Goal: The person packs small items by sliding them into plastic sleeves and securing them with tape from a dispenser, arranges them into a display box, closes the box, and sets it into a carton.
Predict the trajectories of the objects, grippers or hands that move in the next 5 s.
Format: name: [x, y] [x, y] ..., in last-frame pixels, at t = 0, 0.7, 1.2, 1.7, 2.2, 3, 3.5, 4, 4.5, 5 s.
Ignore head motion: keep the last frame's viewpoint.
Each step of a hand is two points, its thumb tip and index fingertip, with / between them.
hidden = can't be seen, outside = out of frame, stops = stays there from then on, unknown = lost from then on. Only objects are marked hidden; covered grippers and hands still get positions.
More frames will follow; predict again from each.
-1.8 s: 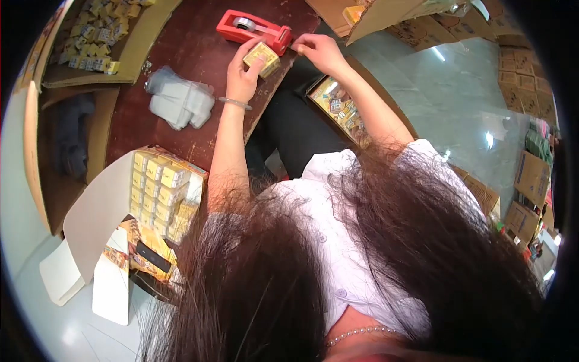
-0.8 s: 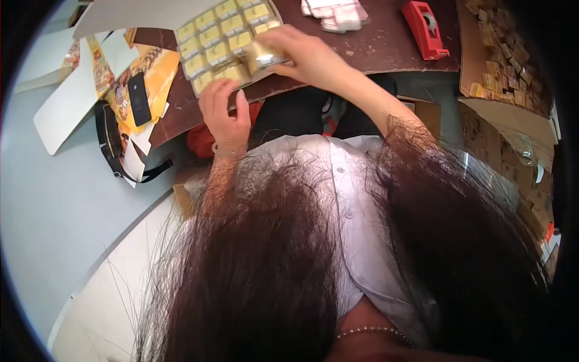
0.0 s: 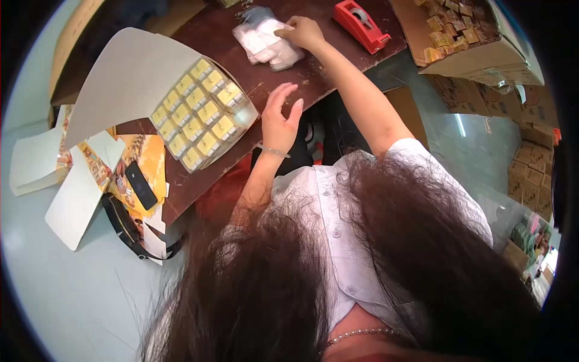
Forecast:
clear plastic sleeve: [271, 34] [331, 129] [319, 134] [315, 158] [321, 105] [311, 84] [322, 128] [299, 86] [302, 99] [298, 104]
small yellow printed box: hidden hidden hidden hidden hidden hidden [328, 86] [365, 73] [327, 95] [320, 98]
left hand: [299, 102]/[293, 86] [320, 123]/[335, 103] [318, 145]/[327, 136] [325, 164]/[318, 146] [326, 110]/[311, 83] [288, 68]/[305, 68] [311, 80]/[334, 91] [271, 86]/[292, 84] [266, 95]/[275, 83] [266, 101]/[274, 88]
right hand: [274, 32]/[288, 27] [340, 112]/[333, 109] [331, 156]/[327, 152] [316, 146]/[308, 140] [331, 108]/[327, 74] [430, 14]/[442, 17] [337, 101]/[313, 59] [375, 70]/[359, 50] [332, 107]/[330, 80] [324, 116]/[314, 98]

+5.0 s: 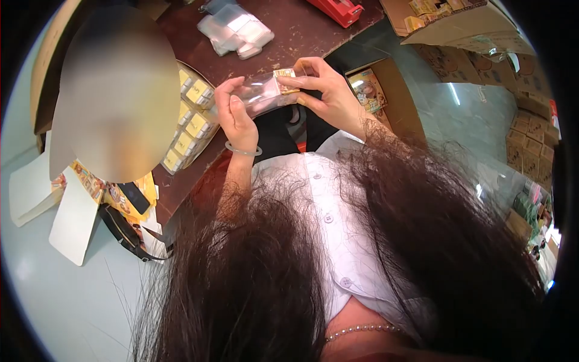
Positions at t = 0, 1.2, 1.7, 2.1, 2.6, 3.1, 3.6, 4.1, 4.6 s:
clear plastic sleeve: [264, 92] [264, 75] [262, 70] [266, 69] [269, 70] [274, 71] [265, 76] [271, 81] [275, 79]
small yellow printed box: [286, 82] [264, 74] [262, 70] [266, 68] [268, 72] [273, 71] hidden hidden hidden
small yellow and white carded item: hidden hidden outside outside [301, 41] [284, 54] [262, 74] [271, 81] [274, 79]
left hand: [231, 94]/[238, 79] [275, 81]/[254, 67] [270, 77]/[251, 62] [276, 77]/[253, 63] [278, 80]/[257, 66] [281, 83]/[263, 64] [268, 70]/[263, 53] [278, 84]/[263, 65] [284, 89]/[266, 70]
right hand: [293, 101]/[279, 84] outside outside [264, 1]/outside [300, 42]/[290, 20] [276, 48]/[268, 34] [279, 87]/[265, 74] [268, 72]/[257, 61] [267, 75]/[260, 71]

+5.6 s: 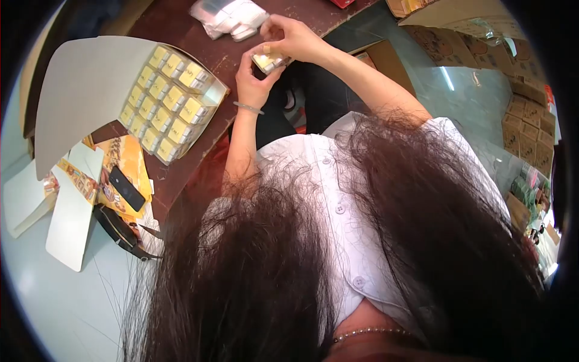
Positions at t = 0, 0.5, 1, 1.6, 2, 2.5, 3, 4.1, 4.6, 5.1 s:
clear plastic sleeve: [271, 60] [287, 44] [288, 46] [290, 50] [312, 26] [333, 5] [334, 6] [322, 3] stops
small yellow printed box: hidden hidden hidden [295, 56] [321, 30] [343, 9] [344, 10] hidden [335, 7] [335, 8]
small yellow and white carded item: [269, 60] [286, 43] [287, 44] [288, 46] [308, 22] [330, 2] [330, 2] [321, 1] stops
left hand: [282, 67]/[265, 48] [301, 50]/[274, 29] [292, 43]/[277, 37] [293, 49]/[271, 10] [318, 19]/[310, 4] outside outside [330, 3]/outside [338, 2]/outside outside
right hand: [261, 43]/[263, 33] [284, 51]/[278, 24] [280, 51]/[264, 33] [296, 39]/[278, 22] outside outside outside/[355, 2] [339, 4]/outside [356, 2]/[352, 4] [343, 4]/outside

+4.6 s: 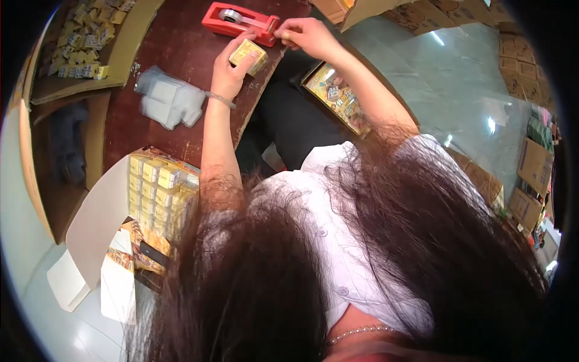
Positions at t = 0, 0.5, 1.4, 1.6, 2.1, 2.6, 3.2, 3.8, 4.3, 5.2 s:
yellow pack in clear wrap: [184, 198] [184, 198] [179, 203] [187, 204] [179, 203] [184, 190] [192, 175] hidden hidden hidden
clear plastic sleeve: [248, 57] [248, 56] [183, 236] [165, 235] [172, 228] [175, 213] [192, 194] hidden hidden hidden
small yellow and white carded item: [243, 54] [244, 54] [182, 235] [163, 234] [171, 228] [174, 212] [191, 193] hidden hidden hidden
yellow display box with lid: [163, 192] [163, 192] [163, 192] [163, 192] [163, 192] [163, 192] [170, 187] [174, 222] [181, 213] [182, 211]
left hand: [254, 54]/[253, 37] [251, 50]/[252, 39] [196, 240]/[175, 238] [175, 238]/[159, 237] [182, 234]/[164, 232] [184, 227]/[172, 224] [158, 233]/[154, 213] [177, 267]/[146, 250] [181, 242]/[166, 243] [201, 224]/[192, 231]
right hand: [279, 35]/[276, 38] [259, 55]/[254, 39] [183, 212]/[160, 214] [196, 212]/[176, 220] [185, 215]/[159, 212] [173, 207]/[153, 215] [170, 171]/[163, 150] [175, 202]/[140, 186] [204, 183]/[179, 185] [217, 175]/[200, 179]

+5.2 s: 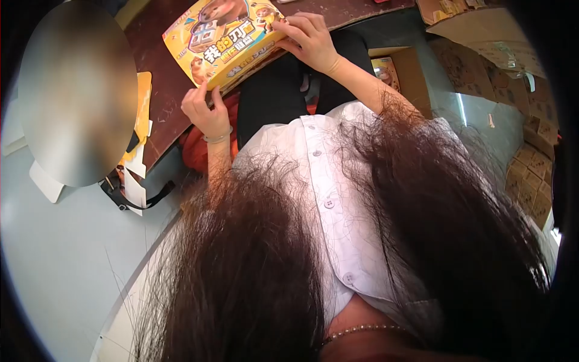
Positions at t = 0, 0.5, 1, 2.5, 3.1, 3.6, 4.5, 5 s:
yellow display box with lid: [228, 41] [235, 31] [267, 13] [260, 38] [242, 56] stops
left hand: [217, 86]/[207, 82] [198, 60]/[179, 54] [368, 23]/[373, 3] [267, 78]/[276, 35] [264, 73]/[280, 33] [265, 101]/[283, 68] [266, 98]/[285, 69] [262, 96]/[279, 66]
right hand: [281, 42]/[275, 25] [285, 54]/[283, 31] outside [279, 76]/[281, 69] [288, 73]/[289, 68] [265, 86]/[263, 88] [263, 83]/[259, 86] [260, 81]/[252, 88]

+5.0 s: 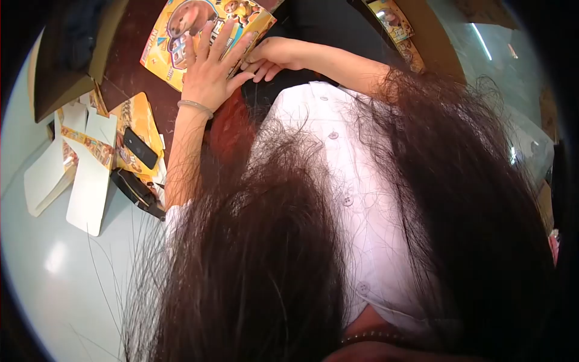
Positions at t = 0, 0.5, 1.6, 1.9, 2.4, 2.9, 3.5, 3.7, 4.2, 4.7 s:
yellow display box with lid: [207, 39] hidden [200, 50] [204, 46] [220, 38] [446, 43] [434, 19] [450, 61] [449, 66] [447, 66]

